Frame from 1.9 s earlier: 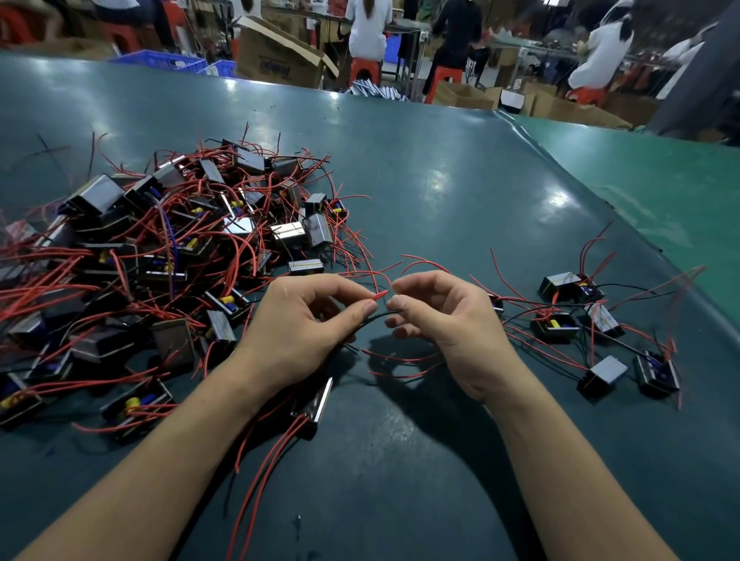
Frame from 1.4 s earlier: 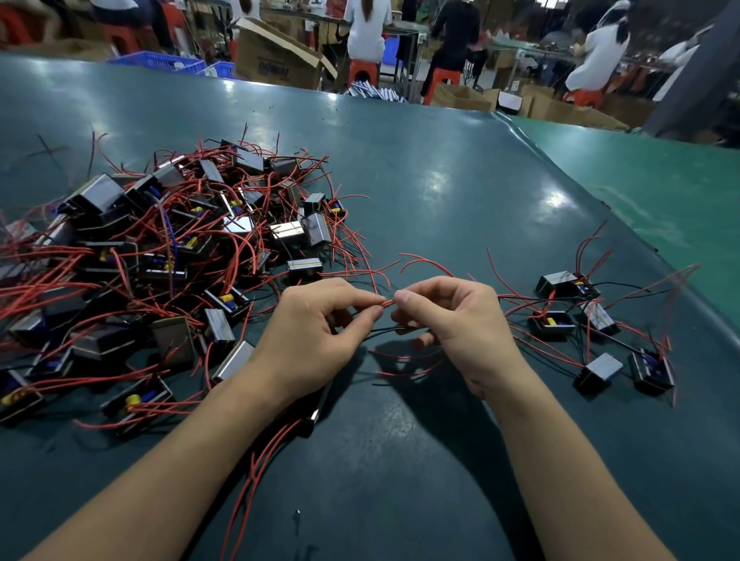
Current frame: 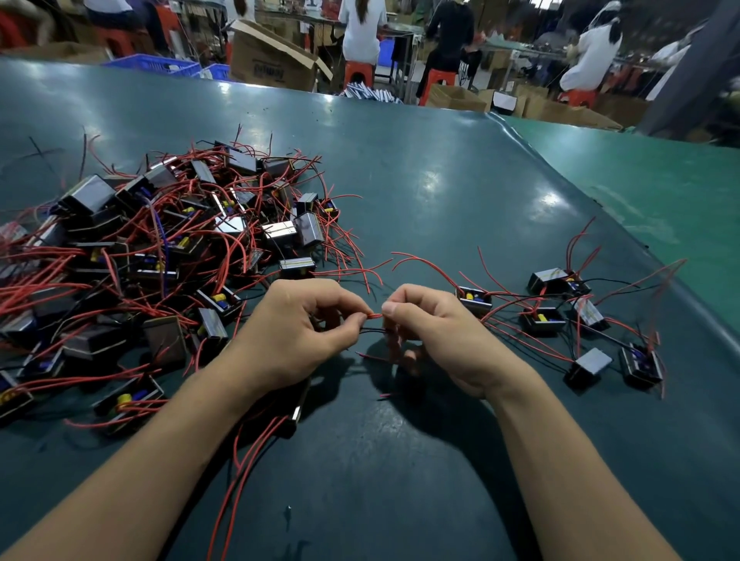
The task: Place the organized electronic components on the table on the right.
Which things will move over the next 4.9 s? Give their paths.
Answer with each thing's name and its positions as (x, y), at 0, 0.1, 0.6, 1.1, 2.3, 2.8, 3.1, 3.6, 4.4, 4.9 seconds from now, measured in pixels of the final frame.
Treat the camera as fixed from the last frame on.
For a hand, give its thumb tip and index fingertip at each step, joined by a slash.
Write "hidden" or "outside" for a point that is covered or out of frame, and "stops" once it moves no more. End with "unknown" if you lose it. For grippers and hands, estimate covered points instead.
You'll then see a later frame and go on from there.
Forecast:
left hand: (361, 318)/(371, 316) (361, 312)/(370, 310) (355, 305)/(364, 304) (352, 300)/(361, 298) (353, 296)/(362, 292) (360, 305)/(372, 306) (367, 314)/(374, 312) (363, 305)/(370, 300) (362, 303)/(369, 301) (361, 306)/(366, 305)
right hand: (381, 306)/(386, 321) (381, 307)/(389, 323) (372, 297)/(383, 311) (376, 296)/(374, 303) (367, 308)/(366, 317) (375, 303)/(379, 301) (376, 294)/(383, 317) (374, 290)/(385, 300) (381, 299)/(380, 296) (381, 302)/(382, 305)

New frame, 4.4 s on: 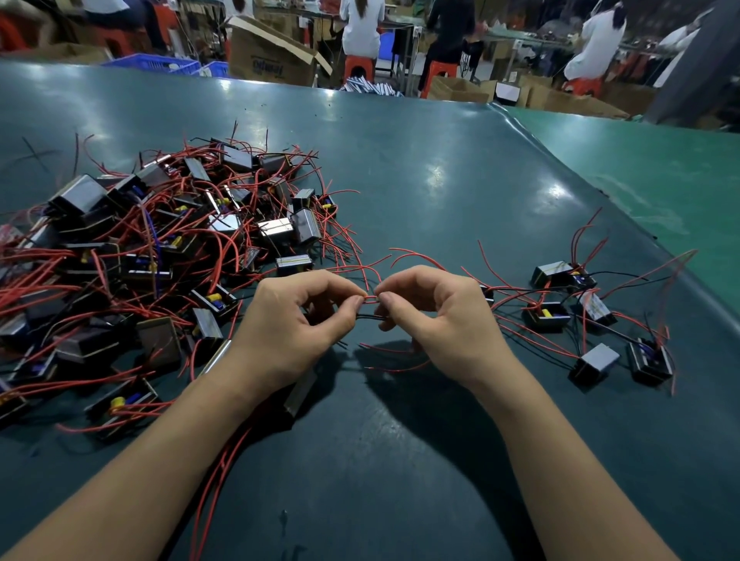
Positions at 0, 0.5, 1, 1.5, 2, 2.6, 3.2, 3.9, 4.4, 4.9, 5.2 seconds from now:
right hand: (378, 296)/(376, 294) (378, 299)/(379, 303) (378, 299)/(378, 307) (383, 316)/(402, 323) (379, 298)/(378, 289) (369, 307)/(364, 295) (369, 295)/(374, 299) (368, 294)/(370, 290) (372, 295)/(375, 306) (377, 297)/(384, 311) (372, 294)/(387, 312)

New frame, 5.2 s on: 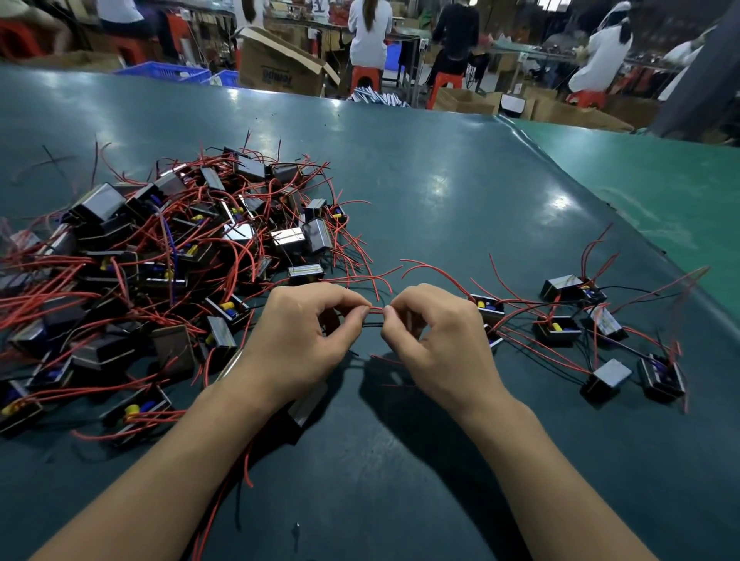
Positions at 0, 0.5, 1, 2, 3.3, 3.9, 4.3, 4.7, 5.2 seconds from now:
left hand: (363, 307)/(370, 306) (368, 315)/(377, 312) (377, 320)/(384, 320) (368, 304)/(375, 305) (371, 312)/(380, 309) (376, 327)/(379, 326) (376, 319)/(380, 317) (366, 301)/(370, 300) (366, 305)/(370, 302)
right hand: (385, 306)/(399, 325) (390, 299)/(396, 298) (385, 312)/(403, 336) (384, 310)/(388, 317) (396, 304)/(391, 300) (395, 335)/(401, 344) (398, 337)/(408, 341) (388, 306)/(396, 310) (388, 315)/(391, 322)

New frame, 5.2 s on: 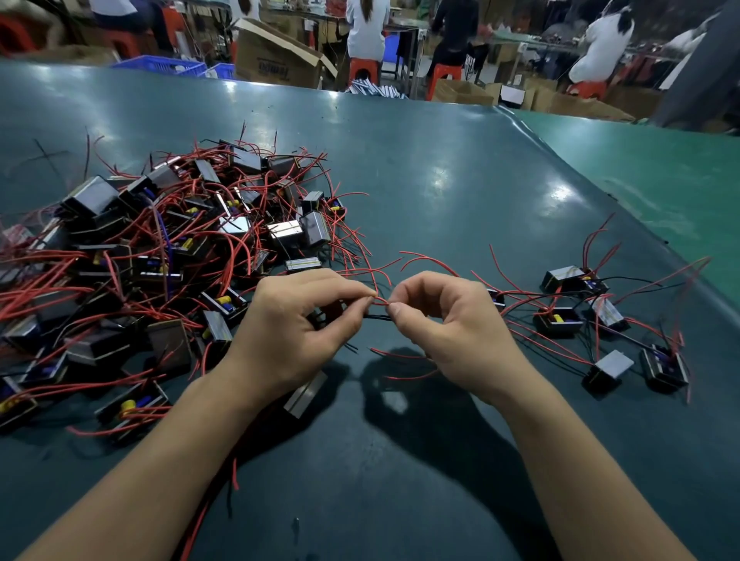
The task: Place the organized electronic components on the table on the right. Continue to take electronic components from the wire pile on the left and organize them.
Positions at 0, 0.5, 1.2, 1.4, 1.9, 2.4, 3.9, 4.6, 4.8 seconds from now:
black and silver module set with red and black wires: (304, 396) (310, 398) (323, 394) (328, 398) (282, 378) (566, 365) (587, 352) stops
black and silver module with red and black wires: hidden hidden hidden hidden hidden hidden (339, 248) (335, 333) (344, 344)
black and silver module with red and black wires: hidden hidden hidden hidden hidden hidden (417, 318) (419, 339) (400, 359)
left hand: (365, 297)/(369, 293) (368, 298)/(373, 291) (368, 290)/(373, 281) (383, 289)/(390, 281) (257, 205)/(279, 229) (296, 270)/(297, 249) (333, 255)/(336, 225) (336, 307)/(345, 306) (354, 315)/(359, 303)
right hand: (387, 307)/(390, 314) (395, 320)/(404, 318) (392, 289)/(406, 311) (408, 285)/(424, 301) (269, 382)/(286, 349) (458, 275)/(476, 251) (419, 286)/(411, 295) (426, 284)/(430, 281) (416, 290)/(414, 287)

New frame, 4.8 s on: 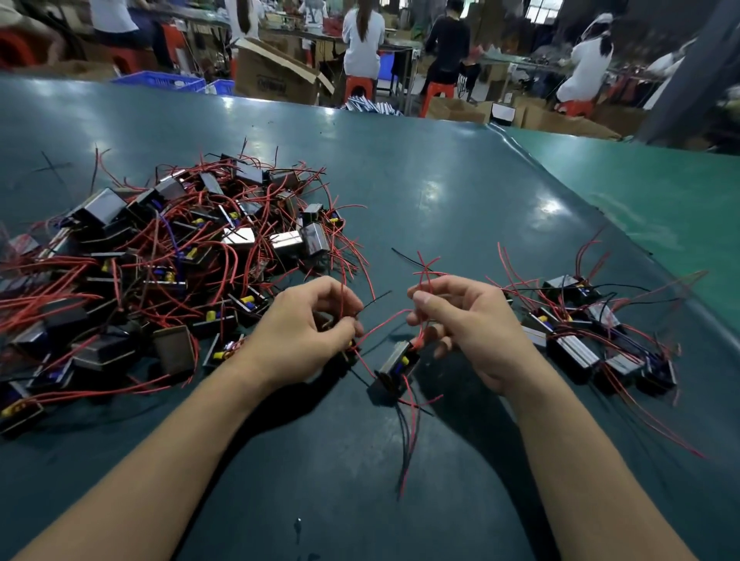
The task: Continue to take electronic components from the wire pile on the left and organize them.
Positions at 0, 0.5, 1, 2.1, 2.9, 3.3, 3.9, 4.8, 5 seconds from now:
black and silver module with red and black wires: (343, 350) (344, 346) (322, 334) (346, 352) (343, 376) (336, 378) hidden hidden hidden
black and silver module with red and black wires: (398, 364) (404, 372) (398, 369) (387, 364) (375, 392) (364, 384) (356, 379) stops
left hand: (353, 322)/(358, 311) (351, 312)/(360, 299) (324, 282)/(342, 278) (363, 294)/(369, 286) (382, 303)/(376, 313) (384, 302)/(381, 315) (381, 311)/(377, 315) (378, 306)/(378, 312) (376, 304)/(377, 306)
right hand: (413, 298)/(411, 295) (418, 294)/(408, 291) (417, 295)/(411, 284) (394, 308)/(384, 304) (390, 304)/(390, 300) (386, 305)/(394, 302) (396, 292)/(386, 300) (385, 304)/(389, 308) (386, 304)/(390, 310)

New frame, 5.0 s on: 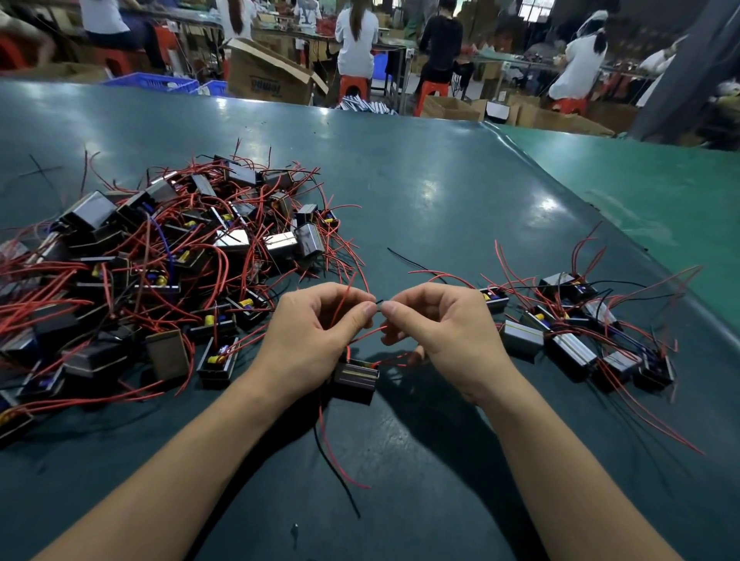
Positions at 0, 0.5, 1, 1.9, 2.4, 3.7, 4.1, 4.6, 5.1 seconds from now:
black and silver module with red and black wires: hidden hidden (345, 378) (341, 370) (348, 371) (354, 368) (343, 353) (342, 355) (350, 355)
black and silver module with red and black wires: (355, 378) (350, 376) (353, 384) (352, 374) (355, 382) (357, 382) (376, 372) (375, 371) (387, 372)
left hand: (372, 306)/(374, 307) (365, 304)/(366, 312) (374, 316)/(378, 315) (369, 311)/(371, 314) (377, 318)/(379, 318) (379, 319)/(380, 318) (345, 300)/(363, 299) (355, 322)/(350, 287) (348, 302)/(355, 292)
right hand: (382, 305)/(387, 312) (385, 299)/(386, 308) (385, 305)/(384, 311) (395, 316)/(393, 292) (395, 304)/(407, 331) (387, 303)/(393, 337) (409, 274)/(410, 296) (358, 318)/(358, 314) (419, 291)/(412, 295)

